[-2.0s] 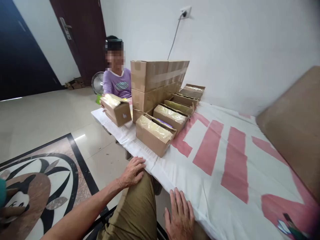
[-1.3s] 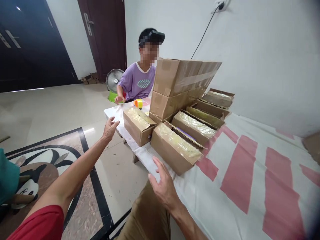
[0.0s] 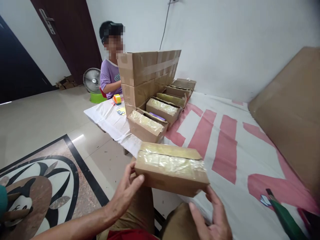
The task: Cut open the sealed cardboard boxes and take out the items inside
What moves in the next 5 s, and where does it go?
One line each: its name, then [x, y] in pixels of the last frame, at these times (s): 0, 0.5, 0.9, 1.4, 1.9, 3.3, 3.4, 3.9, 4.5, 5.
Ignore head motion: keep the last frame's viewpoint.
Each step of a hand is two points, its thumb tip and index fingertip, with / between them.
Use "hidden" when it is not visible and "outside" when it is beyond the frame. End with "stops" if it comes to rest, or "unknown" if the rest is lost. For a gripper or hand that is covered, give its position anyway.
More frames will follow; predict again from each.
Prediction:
taped cardboard box with notched inner flaps: [171, 169] [210, 179] [218, 183] [193, 163] [201, 167] [195, 164] stops
small blue and white label: hidden hidden hidden hidden hidden [224, 185] [234, 194] [238, 222] [208, 225] [199, 216]
left hand: [142, 173]/[142, 162] [171, 187]/[164, 162] [195, 233]/[184, 179] [161, 170]/[156, 151] [166, 162]/[158, 146] [168, 162]/[162, 147] [170, 165]/[160, 147] [204, 215]/[213, 216] [220, 227]/[206, 227] [206, 214]/[199, 218]
right hand: [191, 201]/[204, 184] [230, 218]/[243, 209] [231, 210]/[246, 208] [210, 213]/[214, 204] [216, 219]/[214, 201] [229, 191]/[224, 189] [237, 195]/[233, 195] [242, 220]/[238, 216] [205, 226]/[207, 225] [200, 218]/[198, 222]

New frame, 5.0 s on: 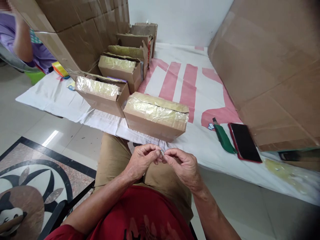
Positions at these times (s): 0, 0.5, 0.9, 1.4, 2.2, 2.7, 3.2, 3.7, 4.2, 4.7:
small blue and white label: [162, 153] [160, 153] [159, 151] [156, 151] [154, 150] [152, 156] [158, 156] [214, 142] [208, 126] [207, 124]
left hand: [164, 150]/[162, 155] [164, 150]/[160, 155] [161, 150]/[158, 152] [157, 149]/[156, 155] [154, 151]/[150, 148] [154, 154]/[152, 158] [161, 158]/[156, 148] [174, 160]/[171, 155] [172, 166]/[172, 165] [159, 157]/[157, 157]
right hand: [164, 154]/[162, 158] [163, 152]/[159, 156] [160, 151]/[159, 157] [158, 152]/[157, 159] [156, 151]/[156, 157] [153, 153]/[154, 160] [163, 156]/[161, 156] [217, 140]/[214, 145] [211, 125]/[209, 124] [213, 124]/[209, 127]

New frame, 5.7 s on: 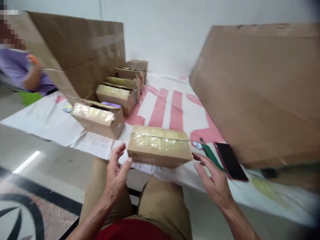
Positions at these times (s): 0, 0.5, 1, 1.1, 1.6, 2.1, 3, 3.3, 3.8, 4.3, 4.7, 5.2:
green utility knife: [211, 155] [209, 155] [193, 141] [173, 140] [157, 139] [174, 140] [200, 167] stops
left hand: [129, 158]/[124, 147] [137, 142]/[131, 127] [138, 146]/[137, 127] [138, 146]/[136, 127] [138, 147]/[137, 128] [136, 146]/[135, 128] [136, 148]/[132, 139] [135, 147]/[133, 146] [134, 153]/[131, 157] [132, 153]/[130, 158] [137, 158]/[129, 143] [129, 131]/[133, 124]
right hand: [195, 163]/[192, 155] [211, 161]/[213, 157] [203, 147]/[196, 139] [177, 143]/[170, 137] [163, 141]/[160, 138] [180, 143]/[181, 141] [200, 169]/[198, 162] [199, 157]/[193, 150] [162, 148]/[152, 144] [166, 136]/[163, 125] [166, 131]/[161, 129] [170, 128]/[165, 125]

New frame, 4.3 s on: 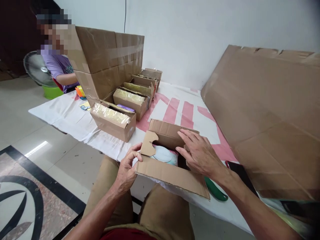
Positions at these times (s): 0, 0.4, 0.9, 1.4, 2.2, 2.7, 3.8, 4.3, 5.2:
taped cardboard box with notched inner flaps: [171, 159] [173, 156] [173, 153] [176, 157] [174, 152] [173, 155] [176, 147] stops
pack of wet wipes: [165, 155] [165, 155] [165, 155] [165, 155] [161, 146] [173, 140] [81, 176] [97, 138] [106, 135]
left hand: [144, 158]/[141, 162] [147, 164]/[140, 147] [143, 136]/[148, 130] [157, 153]/[159, 155] [155, 151]/[145, 132] [155, 150]/[146, 130] [80, 179]/[88, 152] [93, 144]/[92, 128] [103, 142]/[98, 129]
right hand: [178, 146]/[176, 134] [177, 140]/[172, 137] [182, 138]/[177, 134] [182, 137]/[177, 134] [165, 156]/[159, 144] [177, 139]/[174, 128] [110, 184]/[117, 148] [116, 150]/[118, 136] [118, 153]/[118, 139]

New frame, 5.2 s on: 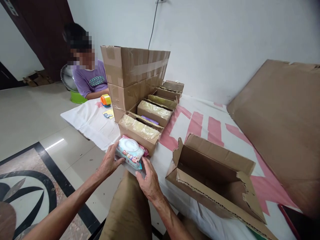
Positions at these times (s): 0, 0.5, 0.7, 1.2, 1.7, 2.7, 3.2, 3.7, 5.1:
taped cardboard box with notched inner flaps: [215, 180] [215, 180] [215, 180] [215, 180] [215, 180] [185, 170] [143, 146] [139, 145] [139, 145]
long taped cardboard box: hidden hidden [103, 123] [103, 123] [103, 123] [103, 123] [103, 123] [103, 123] [113, 220]
pack of wet wipes: [131, 152] [137, 143] [141, 137] [142, 136] [142, 136] [142, 136] hidden hidden hidden
open cardboard box with shiny taped flap: [139, 132] [144, 126] [147, 121] [150, 115] stops
left hand: [123, 156]/[119, 141] [130, 149]/[127, 134] [134, 144]/[131, 130] [135, 148]/[130, 133] [172, 189]/[162, 155] [154, 166]/[150, 152] [121, 140]/[116, 131] [100, 133]/[95, 123] [52, 227]/[68, 208]
right hand: [139, 172]/[140, 156] [140, 158]/[145, 146] [142, 151]/[148, 140] [142, 172]/[144, 154] outside [206, 202]/[212, 185] [154, 165]/[162, 151] [151, 188]/[153, 172] outside/[163, 238]

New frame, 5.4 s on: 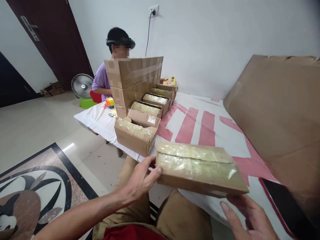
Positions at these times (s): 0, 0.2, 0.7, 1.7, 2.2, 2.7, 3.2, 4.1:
taped cardboard box with notched inner flaps: [137, 133] [137, 133] [137, 133] [131, 128] [135, 125] [143, 117] [144, 117] [148, 116]
long taped cardboard box: [200, 169] [202, 157] [203, 156] [203, 156] [203, 156] [203, 156] [203, 156] [178, 159]
left hand: [161, 167]/[164, 161] [176, 154]/[177, 150] [123, 147]/[115, 136] [126, 146]/[114, 133] [134, 141]/[123, 128] [143, 131]/[132, 121] [143, 132]/[135, 123] [157, 143]/[154, 134]

